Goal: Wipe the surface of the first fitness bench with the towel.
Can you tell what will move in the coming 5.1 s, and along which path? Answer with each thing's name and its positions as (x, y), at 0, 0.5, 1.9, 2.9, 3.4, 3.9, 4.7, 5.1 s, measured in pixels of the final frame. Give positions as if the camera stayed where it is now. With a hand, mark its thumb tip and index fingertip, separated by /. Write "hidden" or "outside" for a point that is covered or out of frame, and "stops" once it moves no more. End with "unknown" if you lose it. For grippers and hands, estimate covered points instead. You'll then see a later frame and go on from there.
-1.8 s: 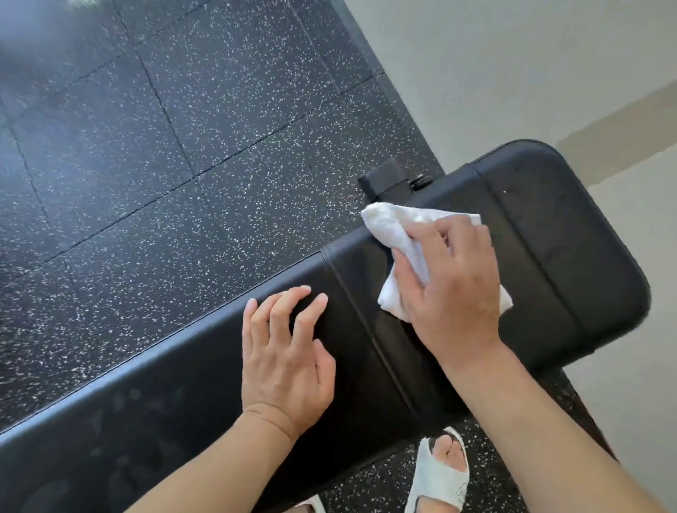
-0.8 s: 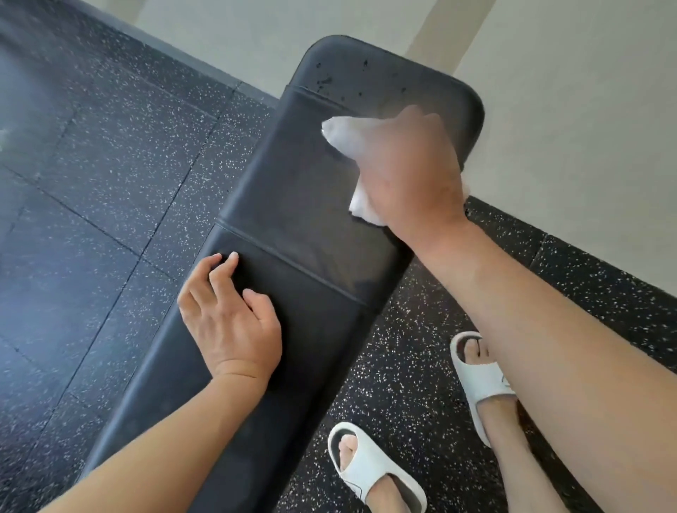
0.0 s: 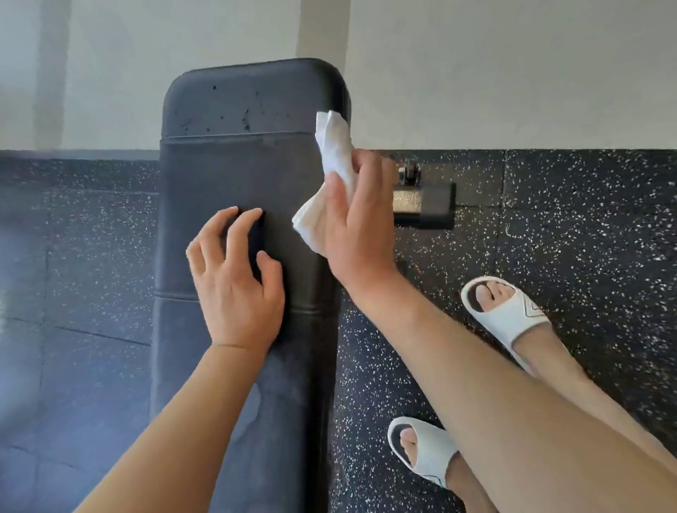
white towel: (330, 185) (336, 190) (179, 203) (152, 227) (159, 185) (163, 260) (241, 203) (289, 111)
left hand: (257, 257)/(254, 215) (255, 260)/(255, 217) (244, 256)/(212, 243) (165, 319)/(163, 312) (157, 334)/(156, 316) (158, 329)/(153, 313) (173, 256)/(169, 236) (184, 174)/(168, 158)
right hand: (337, 176)/(347, 166) (346, 183)/(352, 176) (154, 222)/(172, 204) (129, 240)/(156, 229) (128, 190)/(159, 179) (146, 278)/(162, 262) (226, 220)/(234, 210) (276, 123)/(277, 115)

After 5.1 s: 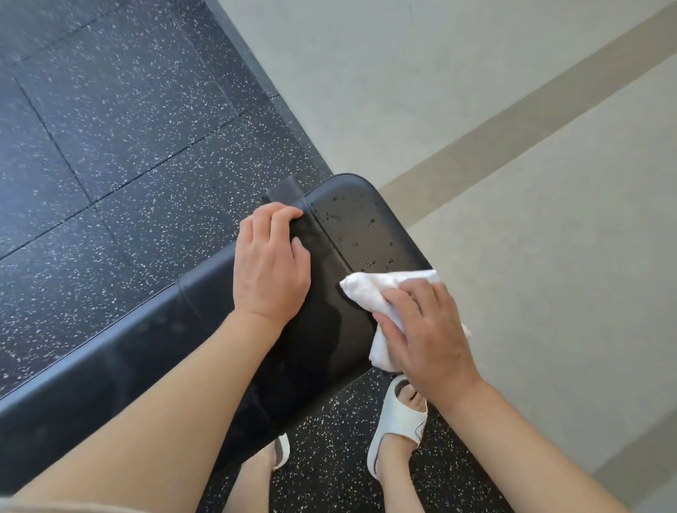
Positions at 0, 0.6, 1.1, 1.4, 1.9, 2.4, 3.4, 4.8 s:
white towel: (397, 309) (335, 212) (361, 216) (331, 180) (374, 242) (346, 205) (357, 175) (445, 277)
right hand: (383, 307)/(387, 294) (321, 202)/(334, 198) (351, 206)/(362, 205) (317, 156)/(328, 156) (356, 235)/(362, 228) (336, 200)/(328, 209) (346, 166)/(343, 167) (438, 260)/(432, 259)

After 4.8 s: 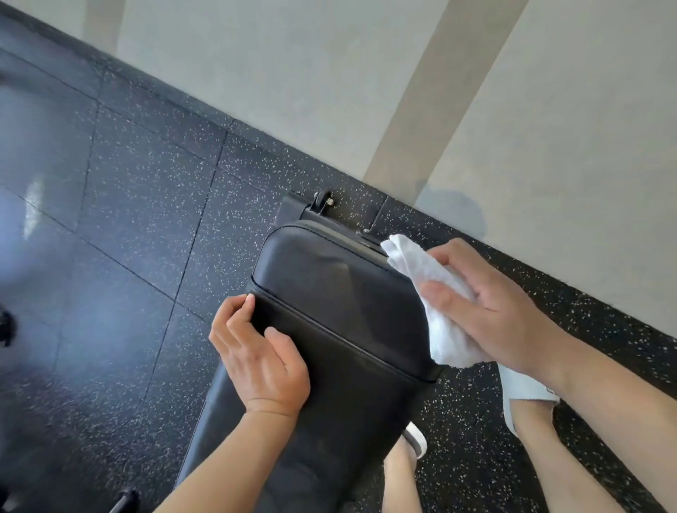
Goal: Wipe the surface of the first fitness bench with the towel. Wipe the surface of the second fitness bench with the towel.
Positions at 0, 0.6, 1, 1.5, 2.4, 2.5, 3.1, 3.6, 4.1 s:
white towel: (439, 301) (440, 307) (434, 277) (362, 324) (273, 259) (288, 279) (220, 470) hidden hidden
left hand: (268, 331)/(252, 301) (268, 331)/(252, 302) (266, 331)/(252, 299) (268, 329)/(255, 298) (270, 329)/(254, 302) (269, 330)/(255, 305) (112, 475)/(95, 415) unknown
right hand: (419, 287)/(415, 281) (435, 291)/(435, 287) (440, 261)/(444, 263) (334, 322)/(351, 311) (247, 264)/(257, 240) (268, 285)/(278, 266) (187, 466)/(193, 416) unknown

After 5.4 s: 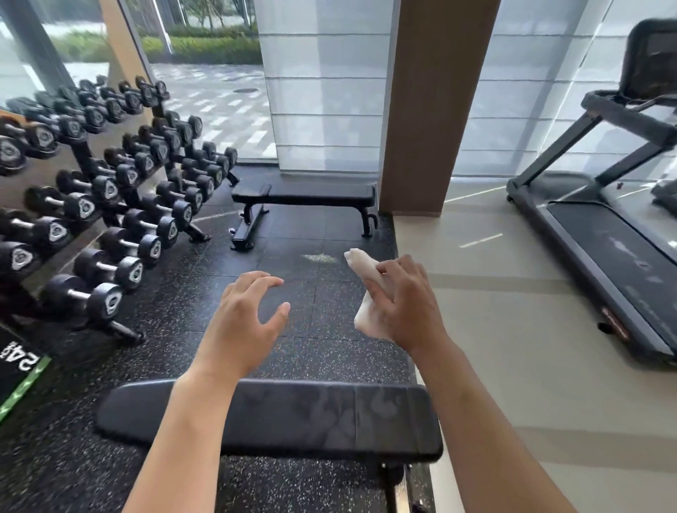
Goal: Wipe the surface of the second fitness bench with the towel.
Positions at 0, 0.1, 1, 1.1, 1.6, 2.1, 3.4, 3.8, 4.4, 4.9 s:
white towel: (372, 294) (336, 299) (78, 336) (65, 330) (101, 280) (66, 288) outside outside outside outside
left hand: (284, 307)/(282, 286) (243, 318)/(241, 296) outside outside outside outside outside outside outside outside
right hand: (369, 281)/(375, 275) (333, 287)/(339, 282) (60, 320)/(78, 310) (49, 315)/(67, 303) (92, 268)/(100, 262) (54, 278)/(61, 271) outside outside outside outside

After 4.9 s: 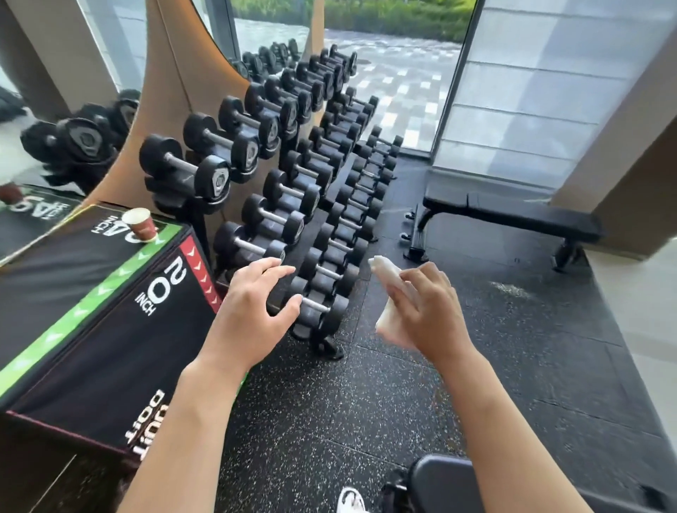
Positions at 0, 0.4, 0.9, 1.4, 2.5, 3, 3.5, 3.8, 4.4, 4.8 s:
white towel: (395, 300) (424, 271) (461, 222) (511, 210) (536, 153) (560, 133) (532, 111) (515, 97) (509, 94) (491, 116)
left hand: (295, 300)/(291, 270) (341, 254)/(339, 230) (394, 201)/(392, 184) (450, 181)/(451, 169) (496, 136)/(498, 129) (514, 118)/(514, 111) (493, 103)/(492, 98) (478, 90)/(477, 85) (474, 94)/(472, 90) (465, 111)/(463, 108)
right hand: (393, 288)/(398, 281) (423, 259)/(428, 256) (463, 214)/(466, 214) (514, 202)/(515, 205) (538, 147)/(541, 149) (563, 128)/(564, 130) (533, 105)/(533, 107) (516, 92)/(517, 95) (508, 90)/(508, 89) (490, 113)/(491, 114)

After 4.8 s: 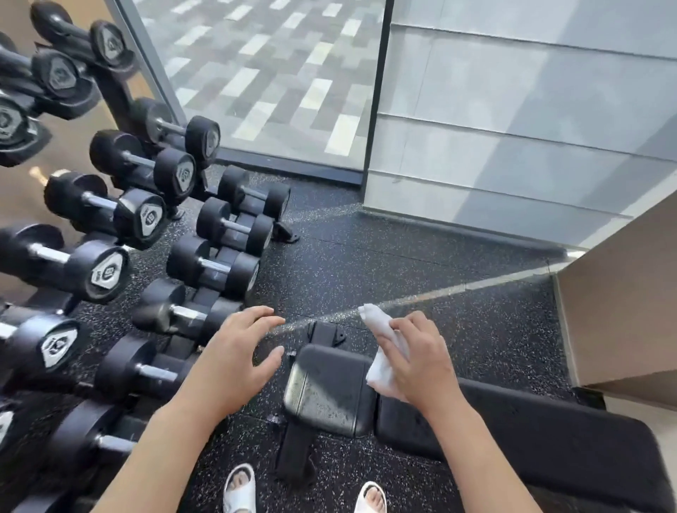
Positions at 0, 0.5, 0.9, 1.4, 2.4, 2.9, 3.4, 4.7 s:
white towel: (385, 349) (336, 344) (311, 350) (301, 379) (299, 403) (308, 362) (339, 381) (363, 368)
left hand: (280, 350)/(282, 321) (283, 344)/(288, 329) (281, 367)/(286, 356) (279, 377)/(283, 375) (284, 418)/(287, 398) (289, 387)/(292, 371) (309, 370)/(315, 357) (309, 372)/(311, 357)
right hand: (383, 336)/(388, 331) (332, 336)/(337, 332) (308, 343)/(314, 339) (295, 379)/(297, 374) (290, 401)/(291, 399) (304, 359)/(308, 358) (333, 377)/(336, 376) (363, 361)/(367, 362)

